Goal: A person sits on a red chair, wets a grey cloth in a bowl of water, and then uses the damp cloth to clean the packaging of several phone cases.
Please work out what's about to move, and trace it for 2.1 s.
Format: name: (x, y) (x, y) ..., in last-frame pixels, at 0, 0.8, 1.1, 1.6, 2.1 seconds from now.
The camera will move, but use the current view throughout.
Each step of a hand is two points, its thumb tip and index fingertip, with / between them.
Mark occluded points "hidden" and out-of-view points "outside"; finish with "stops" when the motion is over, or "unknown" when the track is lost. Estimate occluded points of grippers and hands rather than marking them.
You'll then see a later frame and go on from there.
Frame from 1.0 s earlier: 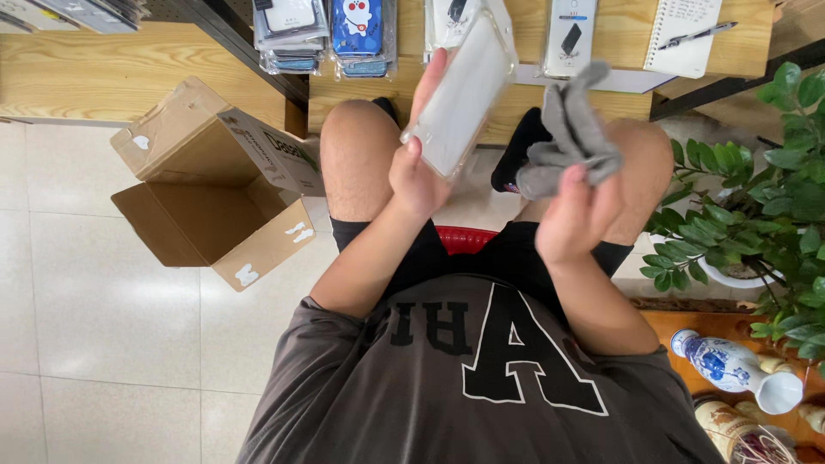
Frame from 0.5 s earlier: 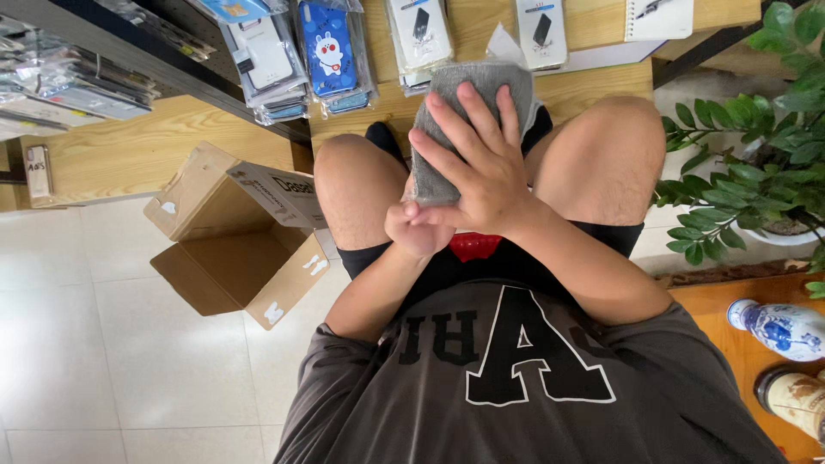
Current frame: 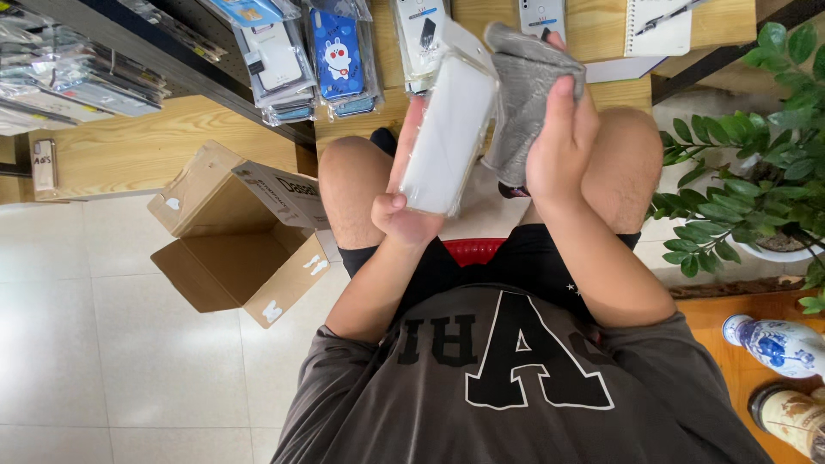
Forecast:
clear phone case in plastic packaging: (447, 126) (475, 216) (457, 201) (455, 205) (440, 169)
grey cloth: (526, 101) (473, 134) (501, 140) (468, 148) (506, 184)
left hand: (406, 202)/(419, 106) (457, 271)/(458, 169) (462, 211)/(457, 155) (466, 221)/(469, 169) (436, 175)/(404, 129)
right hand: (558, 95)/(553, 50) (488, 171)/(473, 122) (533, 138)/(517, 105) (456, 197)/(433, 156) (520, 152)/(498, 163)

